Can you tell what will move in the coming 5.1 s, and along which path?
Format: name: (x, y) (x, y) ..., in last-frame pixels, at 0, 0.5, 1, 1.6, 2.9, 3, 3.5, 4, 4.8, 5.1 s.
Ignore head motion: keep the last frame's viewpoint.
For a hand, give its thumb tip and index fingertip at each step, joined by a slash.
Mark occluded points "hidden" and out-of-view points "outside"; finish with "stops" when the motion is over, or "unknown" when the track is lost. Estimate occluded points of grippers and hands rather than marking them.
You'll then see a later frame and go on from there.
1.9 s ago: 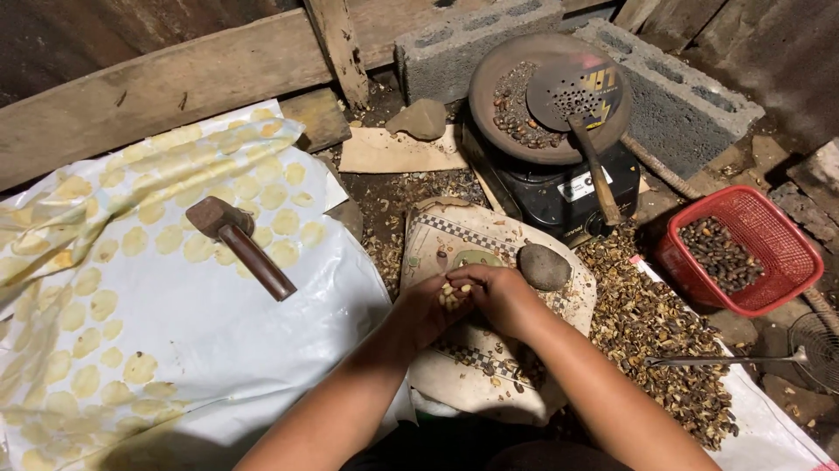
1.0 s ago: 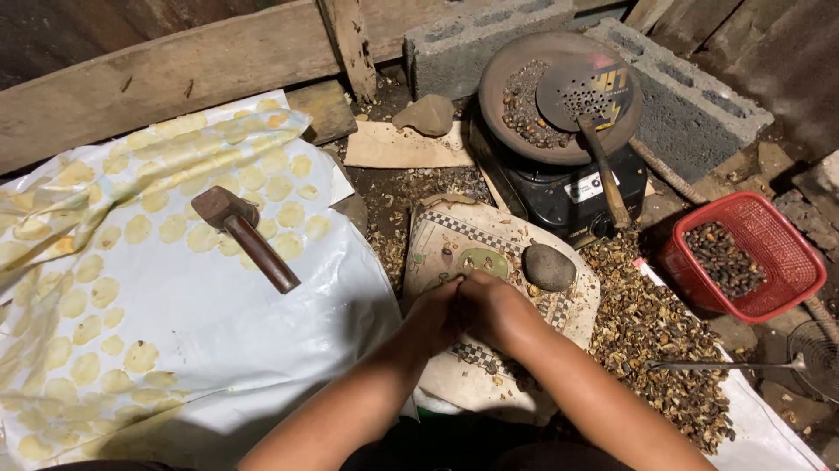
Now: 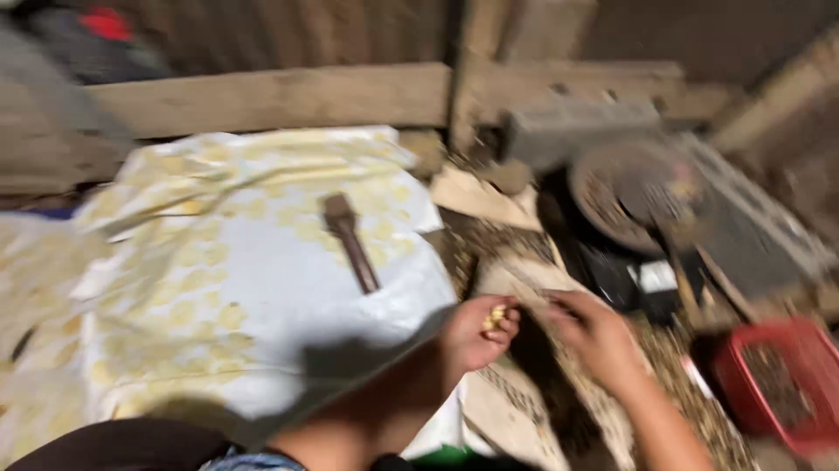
metal hammer with brown handle: (350, 239) (350, 239) (331, 240) (318, 251) (303, 278) (299, 264) (304, 254) (299, 272) (310, 274) (294, 245)
handful of pale shelled kernels: (494, 318) hidden hidden (196, 272) stops
left hand: (505, 295)/(512, 298) (263, 237)/(270, 233) (263, 263)/(263, 256) (286, 265)/(293, 256) (236, 271)/(230, 260) (232, 271)/(230, 264) (233, 278)/(228, 268) (234, 271)/(226, 272) (203, 281)/(199, 265) (221, 277)/(220, 269)
right hand: (548, 317)/(544, 299) (377, 271)/(387, 261) (324, 249)/(346, 248) (312, 267)/(320, 263) (292, 283)/(318, 274) (291, 271)/(314, 265) (294, 263)/(321, 258) (292, 279)/(317, 270) (305, 283)/(328, 269) (285, 256)/(309, 254)

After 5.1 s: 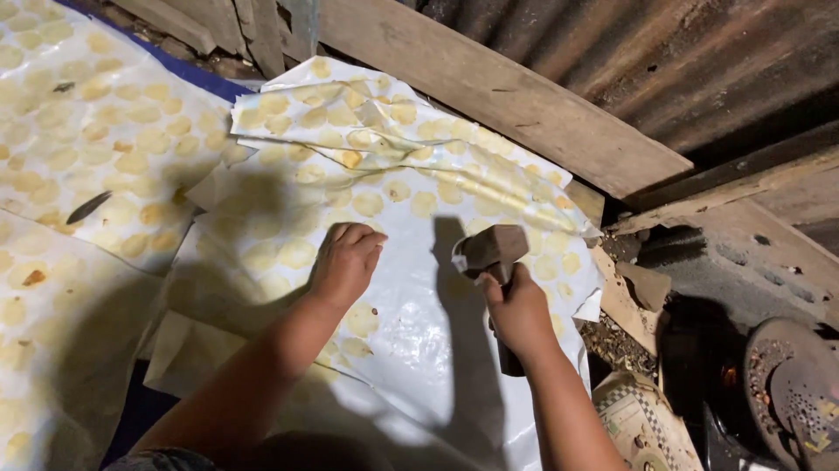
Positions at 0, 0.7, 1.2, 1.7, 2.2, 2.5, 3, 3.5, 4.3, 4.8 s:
metal hammer with brown handle: (499, 277) (503, 275) (471, 282) (553, 273) (480, 267) (465, 276) (488, 278) (478, 271) (504, 238) (464, 247)
left hand: (379, 249)/(383, 241) (426, 258)/(429, 246) (376, 253)/(380, 245) (437, 264)/(444, 247) (367, 250)/(366, 241) (380, 250)/(377, 246) (395, 241)/(404, 237) (369, 253)/(372, 245) (419, 238)/(420, 221) (364, 256)/(368, 246)
right hand: (480, 281)/(495, 287) (488, 279)/(495, 284) (460, 281)/(485, 278) (515, 281)/(525, 297) (463, 275)/(480, 280) (455, 277)/(473, 283) (480, 284)/(490, 282) (464, 271)/(484, 272) (485, 249)/(476, 274) (447, 249)/(465, 256)

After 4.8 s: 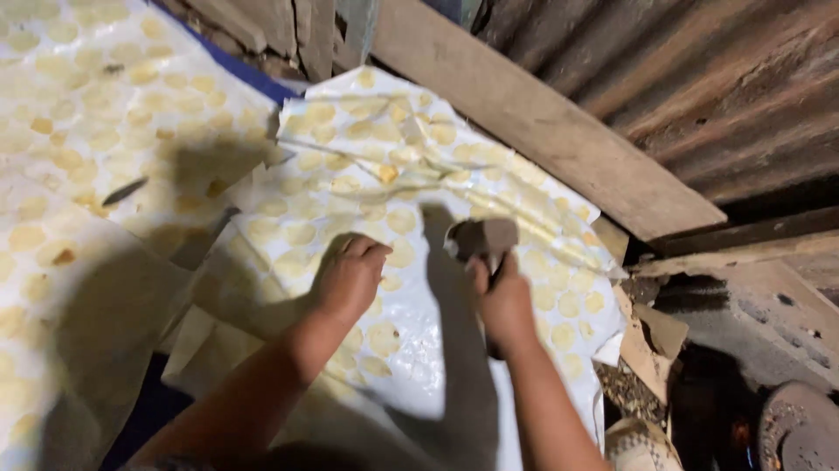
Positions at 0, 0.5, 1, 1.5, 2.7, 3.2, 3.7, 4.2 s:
metal hammer with brown handle: (489, 263) (563, 249) (481, 261) (488, 261) (502, 230) (457, 244) (451, 281) (526, 375)
left hand: (388, 261)/(392, 251) (436, 263)/(436, 241) (387, 290)/(387, 270) (415, 246)/(419, 240) (417, 242)/(421, 218) (401, 254)/(401, 229) (393, 258)/(398, 233) (430, 256)/(430, 207)
right hand: (472, 263)/(487, 272) (534, 254)/(531, 268) (464, 264)/(479, 273) (473, 257)/(485, 271) (493, 227)/(495, 247) (447, 247)/(464, 254) (443, 288)/(463, 286) (511, 375)/(517, 381)

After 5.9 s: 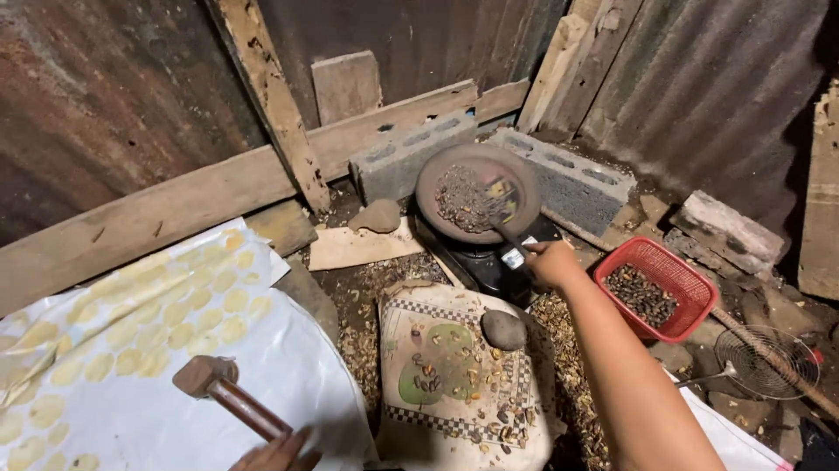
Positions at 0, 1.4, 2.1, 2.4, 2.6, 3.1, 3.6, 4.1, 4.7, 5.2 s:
perforated metal skimmer with wooden handle: (496, 220) (492, 201) (494, 211) (475, 214) stops
round dark grey stone: (503, 330) (503, 330) (503, 330) (503, 330) (503, 330) (503, 330) (494, 352) (485, 355) (462, 359) (465, 344)
left hand: (310, 464)/(314, 442) outside/(316, 462) outside/(325, 457) outside/(356, 452) (387, 416)/(393, 383) (446, 392)/(445, 373) (468, 372)/(465, 361) (449, 366)/(449, 360) (443, 368)/(446, 356) (441, 362)/(441, 355)
right hand: (528, 261)/(525, 254) (533, 274)/(532, 249) (521, 251)/(526, 250) (474, 317)/(464, 312) (424, 344)/(418, 330) (516, 352)/(519, 323) (492, 369)/(502, 342) (483, 369)/(493, 345) (463, 372)/(468, 343) (468, 357)/(473, 336)

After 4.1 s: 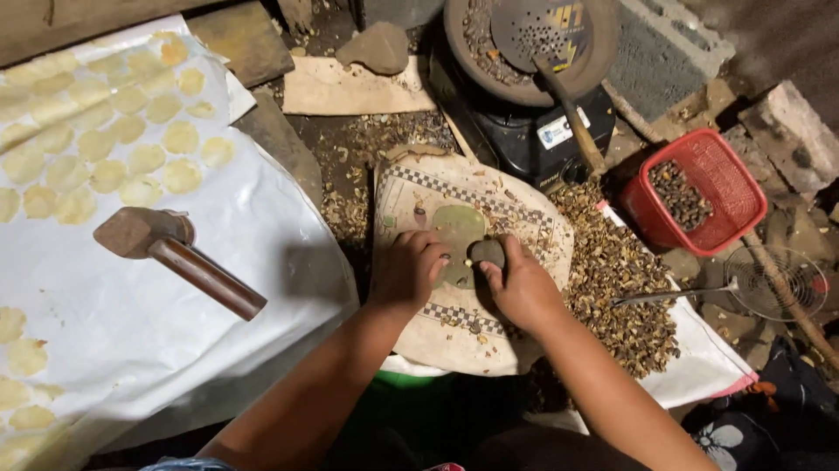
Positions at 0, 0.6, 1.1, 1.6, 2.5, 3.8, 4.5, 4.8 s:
round dark grey stone: (489, 254) (465, 256) (468, 239) (495, 258) (482, 242) (472, 235) (455, 250) (475, 235)
left hand: (446, 260)/(446, 253) (439, 261)/(444, 250) (438, 255)/(439, 247) (454, 262)/(454, 253) (456, 255)/(454, 242) (433, 251)/(439, 241) (435, 259)/(434, 243) (433, 246)/(440, 242)
right hand: (486, 269)/(499, 244) (466, 272)/(474, 240) (470, 254)/(478, 231) (492, 268)/(505, 249) (486, 261)/(492, 228) (475, 251)/(485, 221) (459, 271)/(461, 239) (473, 252)/(488, 232)

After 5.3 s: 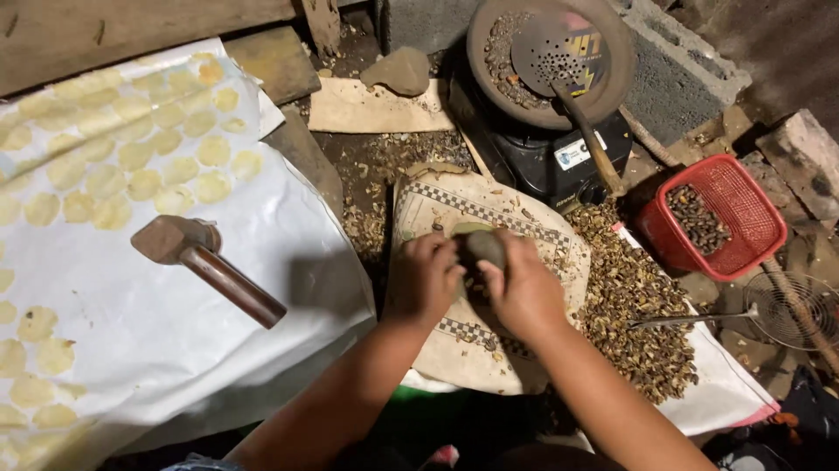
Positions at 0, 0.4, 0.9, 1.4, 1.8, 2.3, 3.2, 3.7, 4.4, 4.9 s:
round dark grey stone: (485, 249) (484, 245) (482, 246) (480, 254) (479, 261) (477, 247) (464, 250) (440, 224) (516, 232) (512, 229)
left hand: (461, 269)/(456, 249) (446, 257)/(450, 252) (450, 271)/(447, 249) (438, 262)/(437, 255) (456, 272)/(451, 260) (436, 259)/(439, 250) (441, 272)/(430, 235) (439, 283)/(419, 235) (435, 247)/(441, 227) (405, 241)/(412, 237)
right hand: (483, 262)/(497, 230) (479, 260)/(488, 236) (482, 261)/(492, 228) (478, 267)/(490, 247) (488, 280)/(493, 253) (474, 262)/(485, 240) (465, 268)/(475, 245) (438, 239)/(451, 215) (516, 262)/(513, 223) (487, 288)/(494, 282)

